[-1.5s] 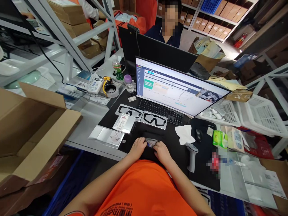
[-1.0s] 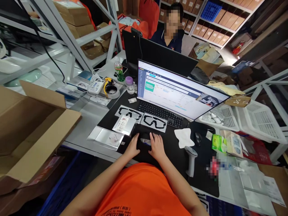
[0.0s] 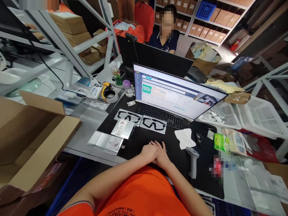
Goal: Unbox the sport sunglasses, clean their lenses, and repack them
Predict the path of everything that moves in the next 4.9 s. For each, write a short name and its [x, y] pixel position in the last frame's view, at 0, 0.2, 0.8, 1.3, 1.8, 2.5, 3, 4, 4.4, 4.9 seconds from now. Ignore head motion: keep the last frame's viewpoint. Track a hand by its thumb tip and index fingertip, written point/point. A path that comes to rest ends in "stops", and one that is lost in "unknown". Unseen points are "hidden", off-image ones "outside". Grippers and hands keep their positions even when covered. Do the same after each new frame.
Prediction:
black zippered glasses case: [149, 151] [148, 154] [153, 154] [159, 154] [165, 155] [131, 161] [105, 149] [106, 145] [104, 147] [111, 150]
silver inner box tray: [107, 142] [107, 142] [107, 142] [107, 142] [107, 142] [107, 142] [109, 150] [109, 148] [107, 150] [111, 153]
left hand: [158, 152]/[157, 148] [153, 149]/[151, 146] [149, 150]/[152, 146] [151, 161]/[156, 143] [158, 171]/[165, 146] [101, 158]/[93, 149] [92, 142]/[91, 141] [95, 142]/[95, 141] [93, 141]/[88, 136] [127, 143]/[137, 121]
right hand: [153, 157]/[149, 143] [152, 154]/[147, 147] [160, 147]/[158, 147] [170, 149]/[167, 150] [171, 138]/[168, 141] [140, 168]/[142, 148] [106, 153]/[112, 140] [106, 156]/[109, 153] [111, 161]/[110, 158] [117, 168]/[123, 143]

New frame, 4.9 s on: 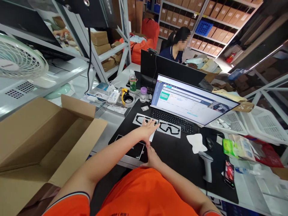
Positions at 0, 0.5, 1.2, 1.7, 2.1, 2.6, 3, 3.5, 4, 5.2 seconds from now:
black zippered glasses case: [134, 151] [141, 152] [199, 165] [191, 162] hidden hidden hidden hidden hidden hidden
silver inner box tray: [130, 154] [140, 155] [196, 167] [189, 164] hidden hidden hidden hidden hidden hidden
silver sunglasses box sleeve: [148, 134] [147, 138] [146, 145] [150, 149] [154, 153] [142, 148] [145, 154] [143, 155] [144, 159] [137, 145]
right hand: [142, 168]/[145, 145] [152, 164]/[154, 147] [217, 185]/[218, 156] [203, 178]/[203, 150] [163, 172]/[174, 144] [172, 149]/[170, 139] [170, 153]/[163, 142] [167, 155]/[163, 143] [168, 162]/[166, 150] [171, 151]/[170, 147]

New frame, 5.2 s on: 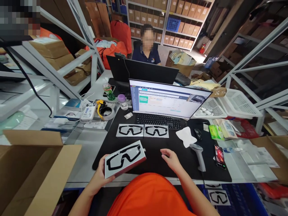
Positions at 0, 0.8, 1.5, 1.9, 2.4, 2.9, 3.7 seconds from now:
silver sunglasses box sleeve: [125, 159] [94, 162] [94, 160] stops
silver sunglasses box: [130, 130] [130, 130] [130, 130] [130, 130] [130, 130] [130, 130] [129, 146]
left hand: [116, 173]/[110, 154] [104, 171]/[79, 179] [123, 165]/[109, 160] [139, 165]/[140, 157] [139, 161]/[138, 156] [125, 138]/[131, 122] [133, 149]/[131, 140]
right hand: [160, 155]/[159, 151] [162, 165]/[158, 161] [172, 173]/[168, 167] [180, 174]/[175, 168] [186, 174]/[182, 170] [183, 162]/[181, 162] [198, 157]/[204, 154]

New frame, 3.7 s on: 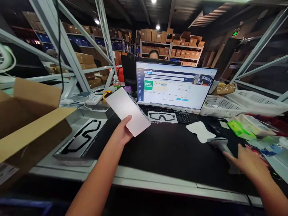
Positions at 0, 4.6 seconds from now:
silver sunglasses box: [162, 118] [149, 125]
left hand: [132, 113]/[132, 113] [151, 135]/[141, 123]
right hand: [224, 151]/[232, 149] [226, 152]/[228, 153]

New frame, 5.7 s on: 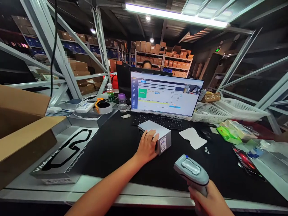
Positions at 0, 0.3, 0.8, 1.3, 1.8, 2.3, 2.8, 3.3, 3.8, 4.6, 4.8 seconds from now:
silver sunglasses box: [155, 136] [154, 136] [156, 139] [159, 143] [161, 147] [157, 144] stops
gray barcode scanner: [194, 176] [202, 163] [219, 159] [230, 157] stops
left hand: [158, 145]/[159, 134] [156, 144]/[158, 135] [154, 151]/[159, 143] [154, 154]/[160, 147] [148, 152]/[156, 150] [141, 122]/[143, 116] [145, 125]/[145, 120] [143, 126]/[143, 121] stops
right hand: [187, 184]/[190, 188] [194, 170]/[196, 180] unknown

